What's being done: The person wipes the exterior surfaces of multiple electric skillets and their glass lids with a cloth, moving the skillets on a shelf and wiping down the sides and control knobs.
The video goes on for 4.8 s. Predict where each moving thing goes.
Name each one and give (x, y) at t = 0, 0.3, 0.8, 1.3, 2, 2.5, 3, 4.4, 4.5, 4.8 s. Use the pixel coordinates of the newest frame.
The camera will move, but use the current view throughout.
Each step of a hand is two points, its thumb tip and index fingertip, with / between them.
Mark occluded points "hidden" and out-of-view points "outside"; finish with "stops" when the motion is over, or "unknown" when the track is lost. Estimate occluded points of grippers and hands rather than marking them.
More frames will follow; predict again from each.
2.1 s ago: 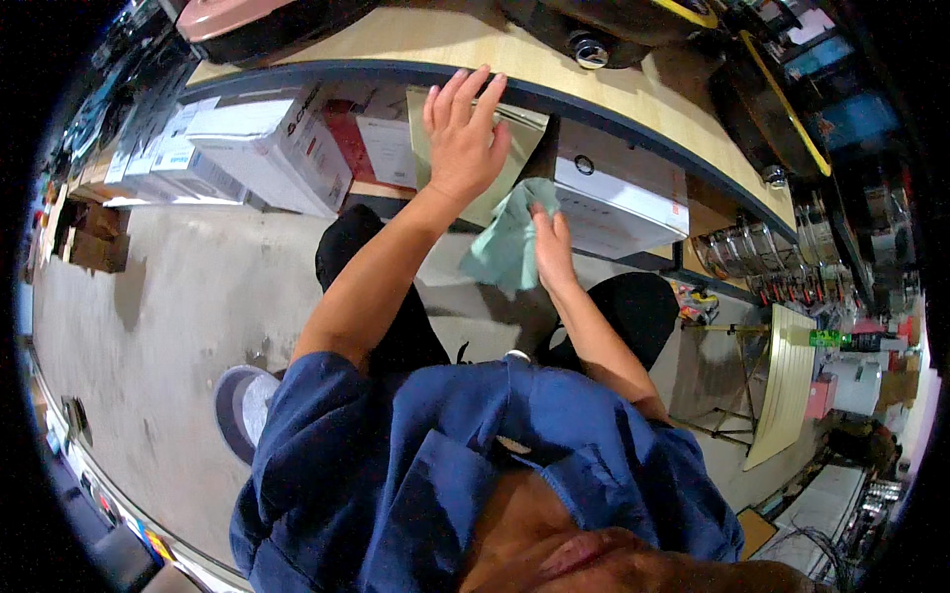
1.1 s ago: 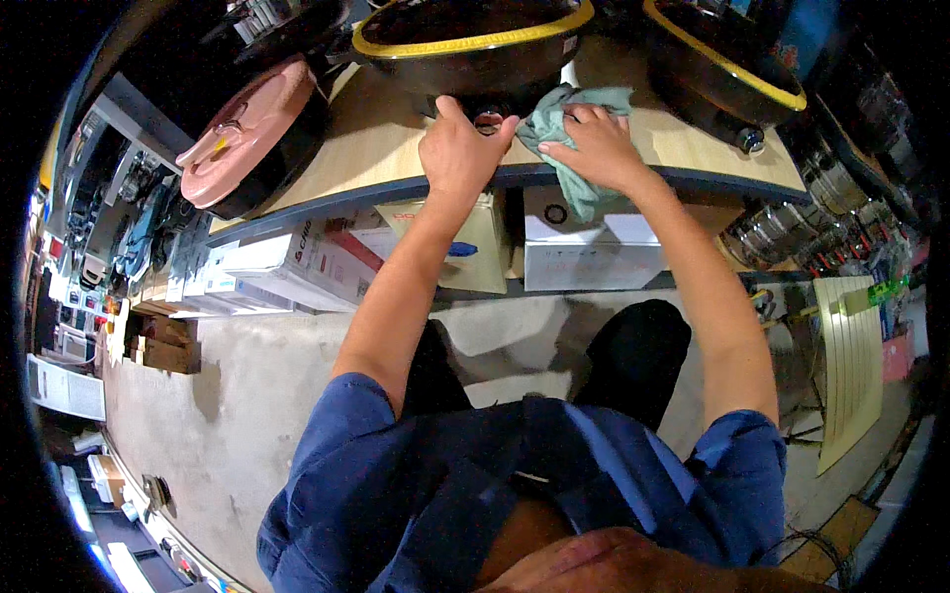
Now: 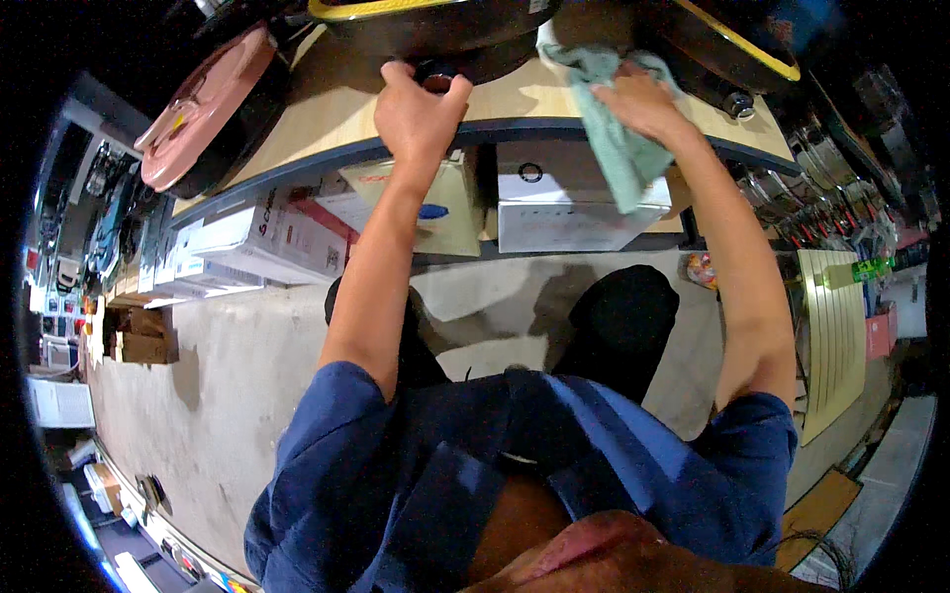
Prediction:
green cleaning cloth: (616, 126) (598, 83) (600, 92) (602, 101) (532, 109) (374, 125) hidden (448, 142) (468, 146) (649, 107)
black electric skillet with yellow rim: (430, 27) (451, 13) (440, 20) (457, 32) outside stops
left hand: (459, 80)/(412, 77) (472, 77)/(424, 73) (465, 90)/(421, 78) (476, 82)/(430, 82) (439, 103)/(431, 75) (301, 169)/(266, 153) (335, 193)/(306, 153) (308, 186)/(287, 159) (309, 186)/(288, 159) (316, 179)/(294, 154)
right hand: (594, 92)/(613, 80) (559, 47)/(561, 34) (555, 3)/(565, 0) (560, 68)/(579, 63) (570, 78)/(542, 81) (323, 94)/(342, 75) (353, 18)/(369, 1) (497, 145)/(459, 115) (516, 145)/(475, 121) (662, 71)/(667, 61)

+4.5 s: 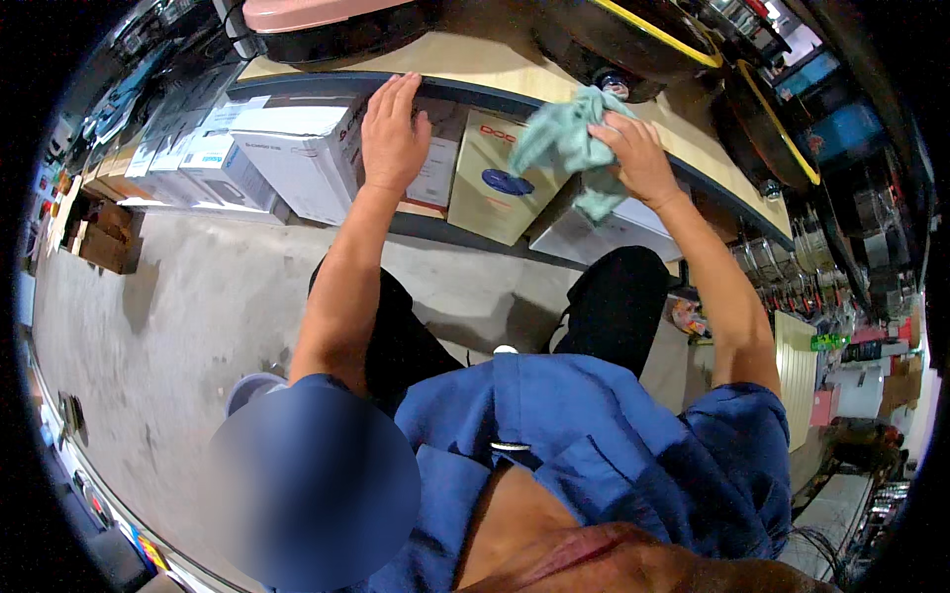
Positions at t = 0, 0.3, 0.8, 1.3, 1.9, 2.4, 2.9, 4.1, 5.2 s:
green cleaning cloth: (572, 141) (699, 163) (666, 89) (629, 109) (498, 43) (534, 74) (525, 46) (690, 106) (621, 16)
left hand: (419, 113)/(418, 76) (428, 110)/(424, 75) (440, 106)/(421, 76) (449, 104)/(429, 74) (449, 108)/(430, 77) (447, 108)/(435, 78) (447, 109)/(432, 75) stops
right hand: (608, 156)/(592, 123) (719, 140)/(723, 134) (674, 74)/(659, 68) (627, 112)/(639, 109) (521, 37)/(515, 18) (476, 37)/(494, 32) (554, 40)/(523, 18) (734, 87)/(725, 83) outside

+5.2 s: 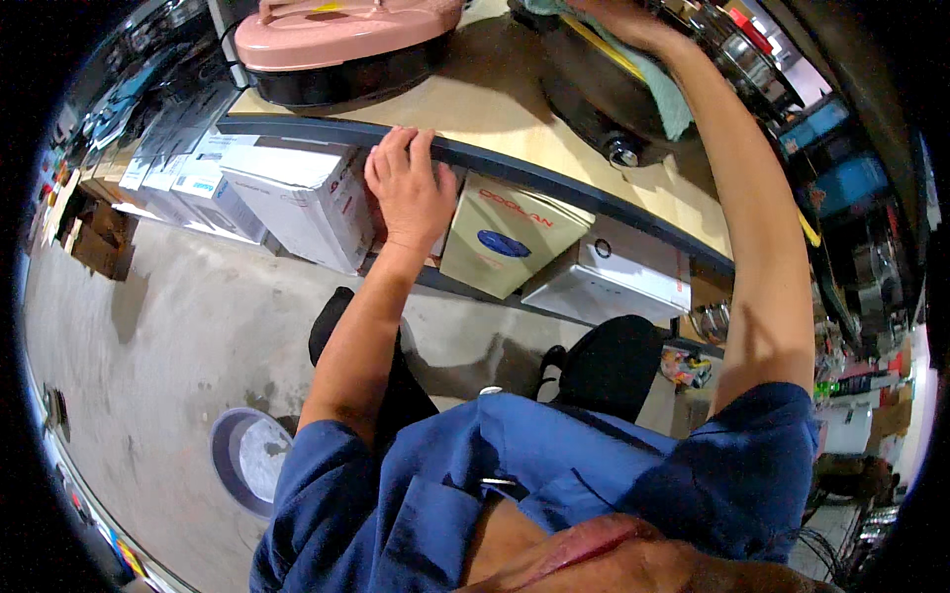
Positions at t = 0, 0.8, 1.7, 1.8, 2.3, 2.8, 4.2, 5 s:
green cleaning cloth: (653, 77) hidden (701, 88) (674, 60) (450, 17) outside (474, 13) (310, 114)
left hand: (453, 167)/(443, 129) (460, 174)/(444, 131) (471, 181)/(453, 128) (472, 181)/(453, 129) (454, 170)/(414, 123) (452, 192)/(404, 133) (400, 110)/(325, 92) (415, 110)/(346, 89)
right hand: (584, 8)/(595, 3) (713, 49)/(715, 46) (694, 78)/(703, 73) (665, 63)/(675, 58) outside outside outside (269, 48)/(280, 24)

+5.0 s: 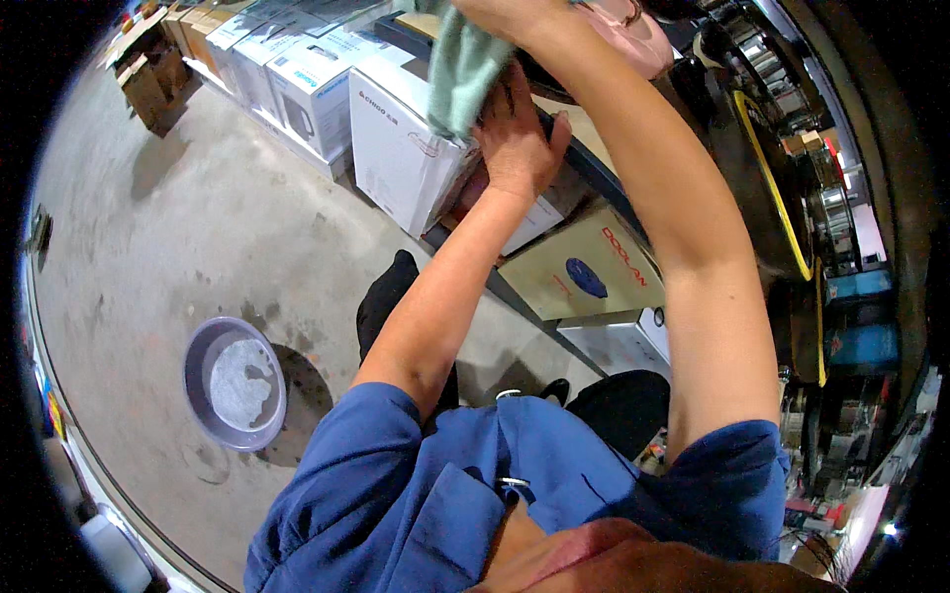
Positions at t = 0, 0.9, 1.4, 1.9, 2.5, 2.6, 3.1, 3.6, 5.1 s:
green cleaning cloth: (465, 67) (643, 147) (628, 183) (724, 325) (719, 270) (722, 253) (713, 263) (743, 351) (767, 368)
left hand: (564, 116)/(510, 62) (571, 118)/(517, 59) (546, 108)/(496, 54) (627, 175)/(643, 136) (640, 158)/(631, 140) (633, 156)/(626, 138) (627, 149)/(622, 133) (637, 149)/(614, 131) (644, 156)/(622, 126)
right hand: outside (635, 107)/(634, 110) (622, 195)/(620, 172) (721, 330)/(741, 311) (743, 228)/(746, 221) (751, 220)/(757, 214) (742, 239)/(747, 235) (743, 364)/(755, 357) (780, 360)/(774, 362)

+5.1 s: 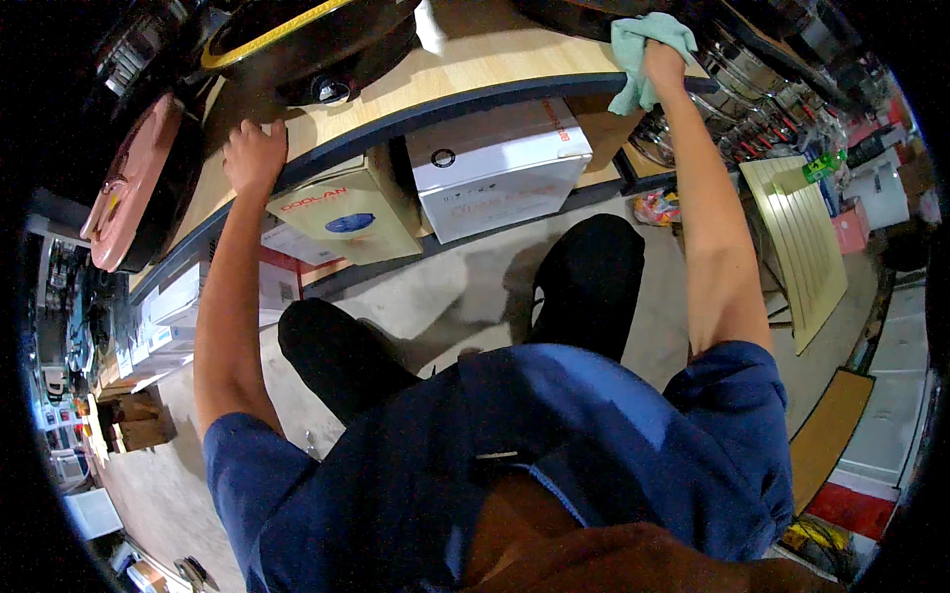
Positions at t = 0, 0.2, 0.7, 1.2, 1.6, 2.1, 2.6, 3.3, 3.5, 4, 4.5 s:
green cleaning cloth: (644, 53) (653, 61) (615, 63) (637, 78) (610, 0) outside outside (475, 5) outside (468, 7) (477, 9)
black electric skillet with yellow rim: (312, 36) (312, 36) (312, 36) (312, 36) (312, 36) (312, 36) (312, 36) (312, 36) (312, 36) (312, 36) (334, 25)
left hand: (275, 122)/(251, 131) (273, 124)/(249, 131) (276, 122)/(252, 129) (280, 121)/(256, 129) (278, 125)/(255, 132) (284, 122)/(261, 127) (281, 126)/(258, 131) (277, 131)/(254, 137) (285, 122)/(258, 123) (272, 117)/(242, 110) (297, 41)/(286, 5)
right hand: (643, 34)/(645, 41) (656, 31)/(654, 35) (616, 42)/(633, 31) (636, 42)/(640, 32) outside outside outside outside outside outside outside

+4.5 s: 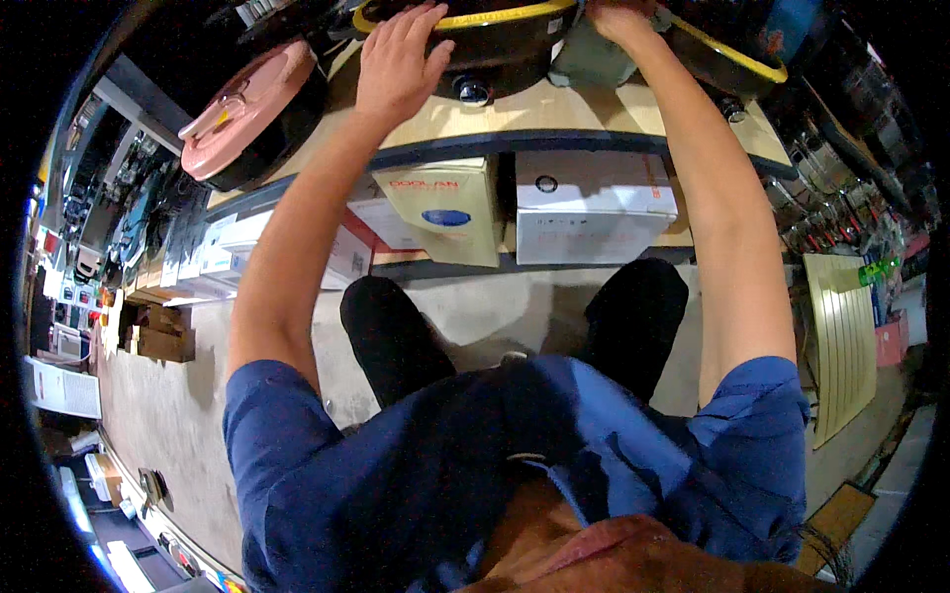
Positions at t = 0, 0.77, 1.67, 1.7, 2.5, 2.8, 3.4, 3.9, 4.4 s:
green cleaning cloth: (591, 56) (463, 76) (495, 100) (494, 102) (517, 107) (481, 80) (521, 141) (530, 133) (507, 129)
black electric skillet with yellow rim: (478, 39) (402, 86) (384, 111) (384, 114) (398, 126) (397, 100) hidden hidden (361, 182)
left hand: (441, 42)/(439, 6) (377, 13)/(374, 9) (442, 22)/(416, 3) (442, 22)/(416, 3) (430, 11)/outside (573, 237)/(612, 227) (747, 536)/(769, 516) (708, 582)/(741, 543) (610, 343)/(660, 361)
right hand: (590, 1)/outside (489, 62)/(496, 36) (512, 36)/(511, 16) (513, 32)/(514, 12) (523, 56)/(511, 36) (495, 65)/(492, 36) (508, 59)/(498, 29) (503, 53)/(496, 41) (491, 42)/(528, 51)

